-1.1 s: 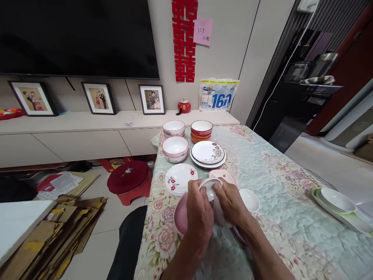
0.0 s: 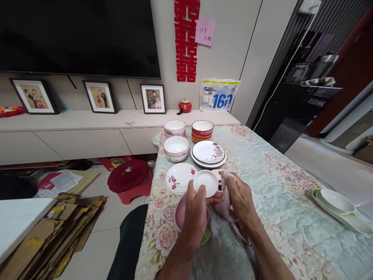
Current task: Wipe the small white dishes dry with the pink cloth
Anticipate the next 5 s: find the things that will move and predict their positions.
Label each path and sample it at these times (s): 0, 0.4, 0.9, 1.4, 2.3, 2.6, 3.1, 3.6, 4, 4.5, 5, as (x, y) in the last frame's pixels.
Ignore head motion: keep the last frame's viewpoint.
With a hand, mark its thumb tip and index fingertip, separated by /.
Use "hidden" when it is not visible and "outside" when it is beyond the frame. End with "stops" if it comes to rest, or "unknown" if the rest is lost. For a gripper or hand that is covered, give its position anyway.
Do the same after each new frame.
small white dish: (206, 184) (208, 184) (215, 186) (219, 188) (212, 182) (235, 196) (325, 190) (331, 195) (334, 199) stops
small white dish: (255, 201) (255, 201) (255, 201) (255, 201) (255, 201) (255, 201) (255, 201) (255, 201) (255, 201) (249, 198) (229, 192)
pink cloth: (225, 204) (226, 208) (228, 211) (230, 215) (237, 224) stops
left hand: (204, 184)/(203, 179) (210, 190)/(208, 172) (216, 184)/(215, 173) (221, 186)/(220, 178) (202, 175)/(210, 174) (227, 187)/(233, 184) (251, 213)/(250, 208) (250, 214)/(250, 211) (249, 211)/(248, 209) (234, 199)/(232, 194) (212, 180)/(223, 181)
right hand: (228, 176)/(218, 175) (219, 183)/(217, 176) (216, 187)/(213, 187) (223, 181)/(221, 182) (231, 181)/(223, 185) (234, 188)/(232, 193) (328, 189)/(324, 194) unknown

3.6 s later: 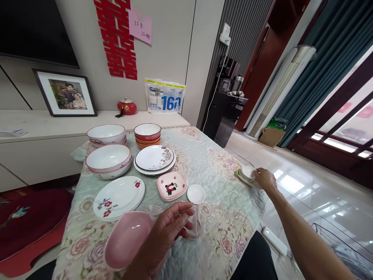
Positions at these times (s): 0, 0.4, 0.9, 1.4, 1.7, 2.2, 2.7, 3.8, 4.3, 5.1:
small white dish: (196, 194) (196, 194) (191, 195) (154, 202) (130, 202) (123, 203) (124, 212) (106, 196) (108, 192) (97, 194)
pink cloth: (194, 222) (194, 222) (194, 222) (194, 222) (194, 222) (188, 218) (187, 224) (182, 215) (173, 217) (172, 215)
left hand: (191, 211)/(193, 208) (190, 210)/(192, 207) (175, 203)/(177, 197) (153, 190)/(167, 187) (134, 191)/(150, 182) (139, 191)/(146, 178) (160, 199)/(166, 182) (140, 192)/(143, 177) (139, 193)/(145, 178) (139, 192)/(148, 178)

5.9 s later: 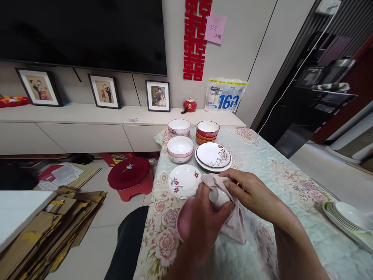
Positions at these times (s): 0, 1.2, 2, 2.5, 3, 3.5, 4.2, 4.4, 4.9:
small white dish: (219, 198) (220, 196) (217, 201) (227, 195) (227, 198) (216, 189) (222, 199) (218, 200) (223, 194)
pink cloth: (232, 214) (231, 209) (230, 224) (236, 218) (235, 222) (224, 222) (232, 216) (229, 215) (230, 219)
left hand: (229, 202)/(220, 185) (227, 199)/(225, 197) (227, 208)/(227, 208) (235, 208)/(230, 203) (231, 207)/(231, 212) (228, 194)/(222, 198) (232, 201)/(228, 203) (226, 199)/(225, 201) (228, 198)/(224, 201)
right hand: (224, 182)/(215, 182) (225, 179)/(222, 179) (222, 187)/(223, 195) (235, 174)/(230, 186) (232, 178)/(229, 191) (227, 193)/(219, 175) (232, 179)/(225, 181) (226, 187)/(217, 182) (233, 182)/(224, 175)

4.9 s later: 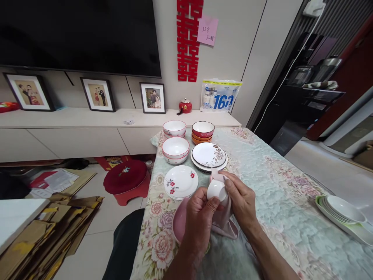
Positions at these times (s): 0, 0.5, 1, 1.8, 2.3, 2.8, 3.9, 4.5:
pink cloth: (223, 216) (224, 214) (223, 215) (228, 215) (224, 223) (220, 223) (228, 218) (228, 221)
left hand: (220, 196)/(218, 200) (220, 193)/(217, 191) (220, 194)/(216, 195) (226, 197)/(221, 195) (217, 201)/(217, 207) (216, 192)/(214, 190) (221, 203)/(219, 209) (222, 204)/(222, 210)
right hand: (226, 181)/(217, 173) (226, 181)/(219, 174) (225, 183)/(220, 182) (229, 177)/(221, 176) (219, 190)/(214, 190) (219, 189)/(215, 192) (228, 182)/(226, 185) (224, 187)/(223, 189)

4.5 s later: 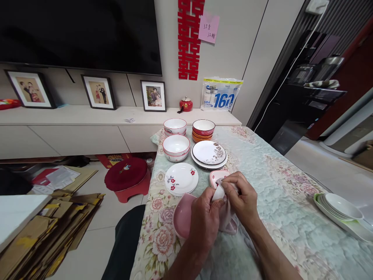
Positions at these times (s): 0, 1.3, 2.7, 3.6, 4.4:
small white dish: (219, 193) (220, 188) (214, 185) (208, 183) (216, 190)
left hand: (221, 199)/(222, 206) (223, 193)/(221, 193) (219, 190)/(216, 187) (214, 188)/(212, 184) (221, 195)/(218, 199)
right hand: (224, 183)/(223, 185) (230, 176)/(229, 180) (222, 183)/(222, 187) (219, 186)/(218, 191) (225, 183)/(223, 186)

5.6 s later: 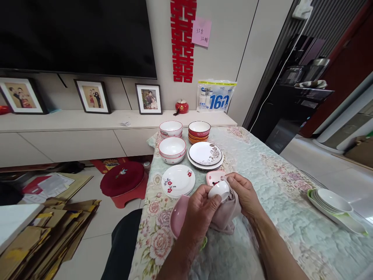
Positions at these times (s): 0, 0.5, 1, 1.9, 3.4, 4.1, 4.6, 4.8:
small white dish: (219, 191) (209, 194) (217, 186) (217, 187) (213, 189) (213, 186) (220, 193) (221, 190)
pink cloth: (226, 214) (222, 220) (225, 214) (226, 215) (223, 215) (223, 214) (228, 217) (229, 219)
left hand: (222, 195)/(220, 196) (215, 195)/(213, 199) (220, 192)/(218, 193) (219, 191)/(216, 193) (217, 190)/(214, 194) (216, 194)/(216, 197) (217, 199)/(225, 206) (220, 201)/(217, 183)
right hand: (226, 177)/(223, 183) (216, 188)/(209, 182) (227, 175)/(217, 176) (225, 176)/(218, 174) (220, 184)/(220, 185) (222, 181)/(223, 185) stops

